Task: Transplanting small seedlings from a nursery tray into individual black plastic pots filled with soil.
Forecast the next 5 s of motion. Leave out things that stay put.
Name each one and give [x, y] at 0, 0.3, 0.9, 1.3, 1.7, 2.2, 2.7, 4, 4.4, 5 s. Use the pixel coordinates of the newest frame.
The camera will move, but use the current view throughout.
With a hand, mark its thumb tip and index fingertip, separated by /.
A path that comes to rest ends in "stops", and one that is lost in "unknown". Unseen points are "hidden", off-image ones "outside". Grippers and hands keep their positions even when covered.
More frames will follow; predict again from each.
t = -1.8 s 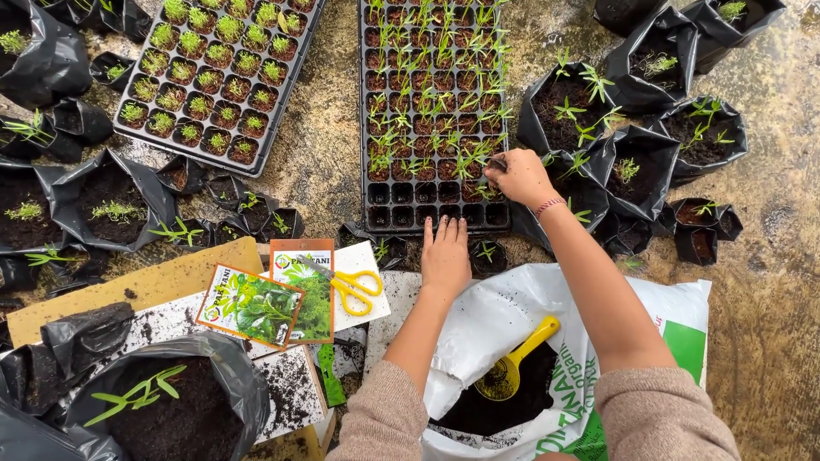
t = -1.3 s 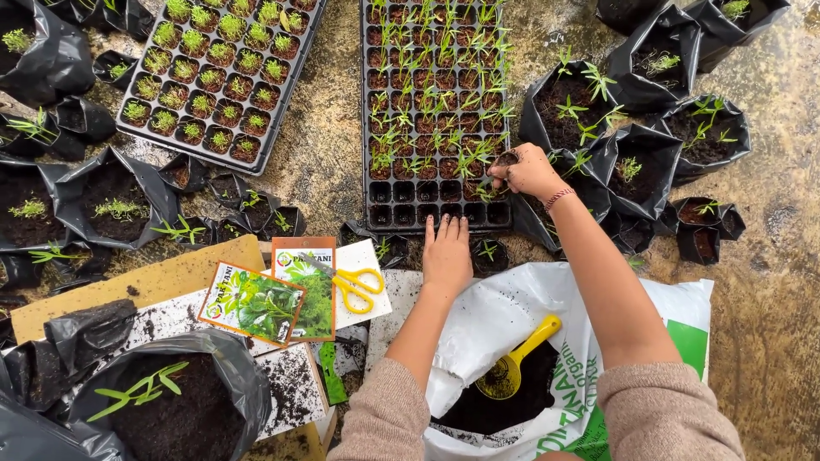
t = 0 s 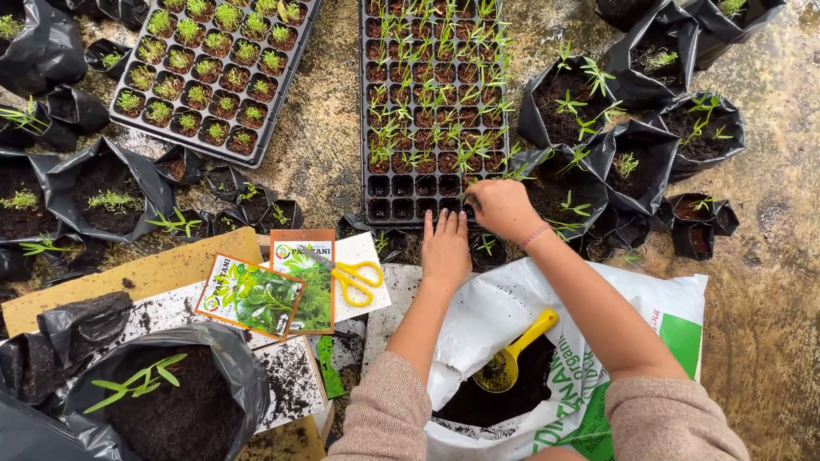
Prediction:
small dark-handled metal digging tool: [470, 202] [474, 199] [490, 197] [503, 193] [486, 198] [488, 196] [523, 171] [496, 171] stops
right hand: [473, 202]/[470, 198] [481, 212]/[473, 199] [486, 198]/[482, 191] [494, 196]/[494, 191] [493, 205]/[485, 197] [503, 213]/[487, 196] [518, 171]/[517, 166] [490, 174]/[491, 174] stops

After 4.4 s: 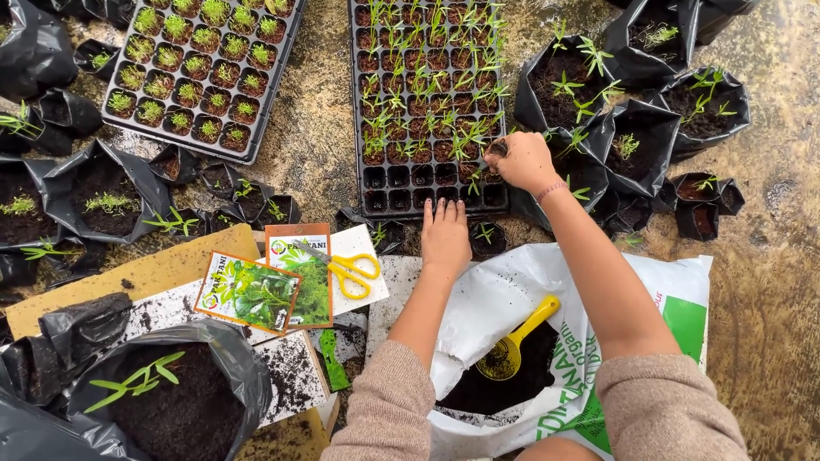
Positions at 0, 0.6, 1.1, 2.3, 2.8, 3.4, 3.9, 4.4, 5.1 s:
small dark-handled metal digging tool: [495, 152] [491, 156] [482, 158] [496, 149] [502, 142] [516, 128] [254, 236] [68, 447] [164, 430]
green seedling with soil plug: [471, 175] [471, 175] [472, 180] [473, 171] [477, 168] [470, 179] [250, 355] outside outside
left hand: [463, 239]/[461, 205] [464, 239]/[461, 205] [463, 240]/[460, 204] [461, 178]/[462, 168] [465, 175]/[466, 166] [471, 182]/[469, 166] [274, 316]/[270, 283] outside/[134, 436] [191, 460]/[194, 418]
right hand: [490, 159]/[492, 164] [487, 158]/[488, 160] [471, 166]/[471, 163] [486, 154]/[485, 160] [492, 148]/[491, 157] [499, 140]/[525, 149] [248, 267]/[274, 293] outside [152, 440]/[168, 445]

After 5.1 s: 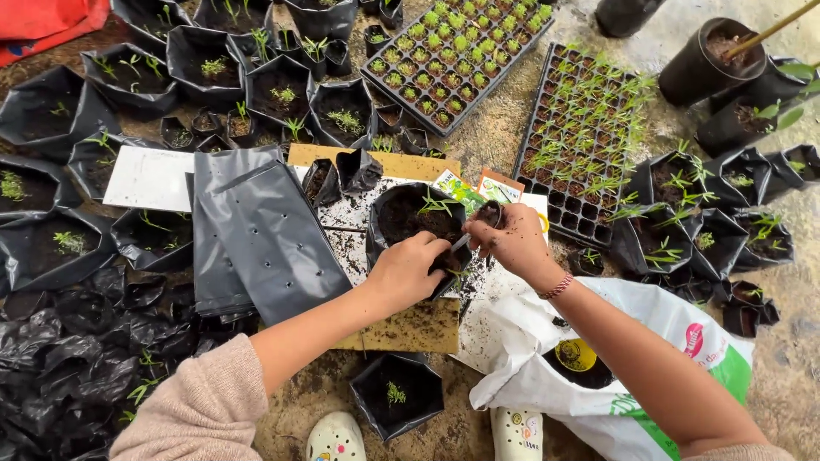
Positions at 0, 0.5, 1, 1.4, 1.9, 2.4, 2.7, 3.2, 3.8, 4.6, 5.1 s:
small dark-handled metal digging tool: [480, 223] [483, 228] [522, 222] [484, 263] [471, 271] [501, 253] [502, 247] [505, 239] [510, 230] [513, 228] [495, 253]
green seedling with soil plug: [452, 261] [455, 257] [440, 253] [439, 253] [434, 260] [439, 263] stops
left hand: [438, 271]/[446, 247] [443, 267]/[447, 243] [432, 261]/[439, 248] [433, 259]/[437, 240] [423, 263]/[435, 243] [422, 264]/[437, 248] [420, 265]/[434, 244] [424, 264]/[444, 242] [430, 267]/[442, 249] stops
right hand: [469, 226]/[469, 237] [471, 228]/[468, 242] [503, 221]/[504, 217] [474, 264]/[468, 258] [459, 273]/[453, 268] [488, 254]/[483, 251] [487, 242]/[484, 242] [487, 235]/[484, 237] [493, 227]/[489, 228] [494, 227]/[490, 230] [479, 253]/[474, 248]

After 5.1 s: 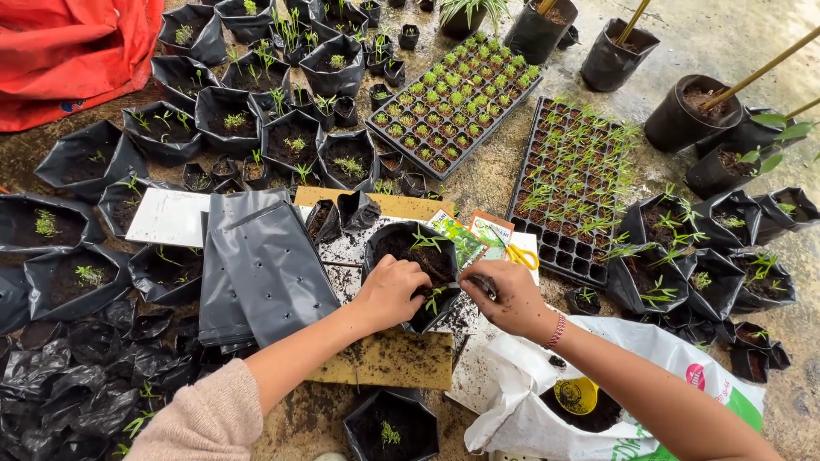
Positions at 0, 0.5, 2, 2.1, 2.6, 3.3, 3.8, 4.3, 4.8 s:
small dark-handled metal digging tool: [478, 283] [473, 283] [479, 274] [479, 276] [482, 274] [476, 273] [482, 271] [485, 268] [476, 274]
left hand: [422, 297]/[425, 286] [421, 297]/[424, 290] [423, 302]/[436, 283] [425, 302]/[435, 287] [422, 302]/[429, 283] [416, 273]/[423, 269] [413, 296]/[412, 301] [407, 299]/[411, 283] [407, 294]/[415, 279]
right hand: [463, 283]/[459, 279] [462, 280]/[457, 276] [467, 272]/[464, 271] [467, 271]/[465, 271] [471, 274]/[469, 274] [461, 265]/[457, 266] [469, 266]/[466, 270] [470, 266]/[467, 274] [461, 272]/[460, 278]

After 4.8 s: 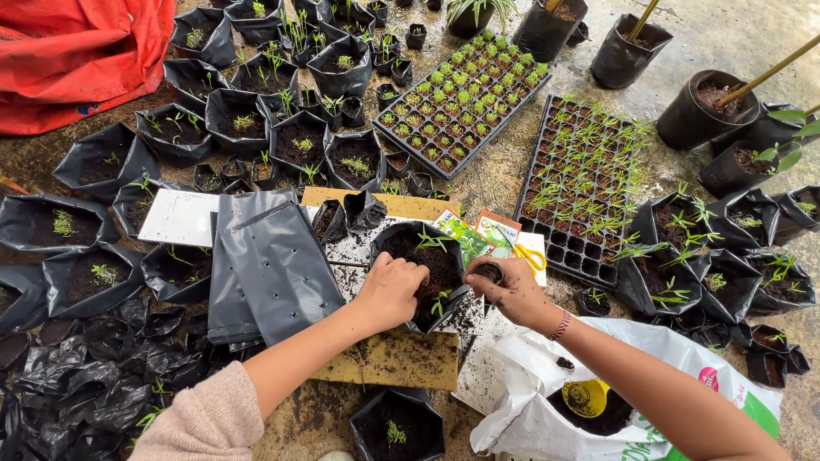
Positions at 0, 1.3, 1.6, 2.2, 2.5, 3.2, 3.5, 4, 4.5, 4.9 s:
small dark-handled metal digging tool: [482, 277] [497, 258] [497, 257] [490, 267] [487, 268] [493, 264] [484, 277] [489, 274] [482, 278] [493, 269]
right hand: [467, 275]/[465, 281] [480, 262]/[476, 265] [478, 260]/[474, 262] [470, 271]/[467, 275] [472, 269]/[469, 273] [480, 263]/[474, 268] [472, 274]/[468, 275] [474, 271]/[471, 269] [471, 277]/[467, 275] [477, 264]/[471, 263]

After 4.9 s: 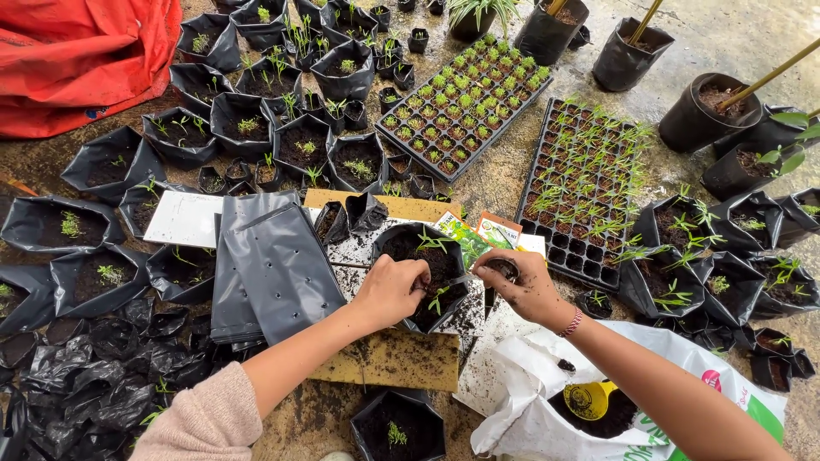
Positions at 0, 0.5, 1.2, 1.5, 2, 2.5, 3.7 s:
left hand: [419, 291]/[425, 284] [425, 275]/[439, 284] [418, 281]/[421, 287] [417, 298]/[415, 297] [416, 277]/[424, 270] [418, 290]/[421, 284] [432, 302]/[426, 291]
right hand: [478, 266]/[472, 264] [473, 264]/[470, 267] [482, 254]/[475, 256] [479, 261]/[474, 261] [467, 281]/[464, 279] [475, 275]/[471, 276] [475, 266]/[475, 275]

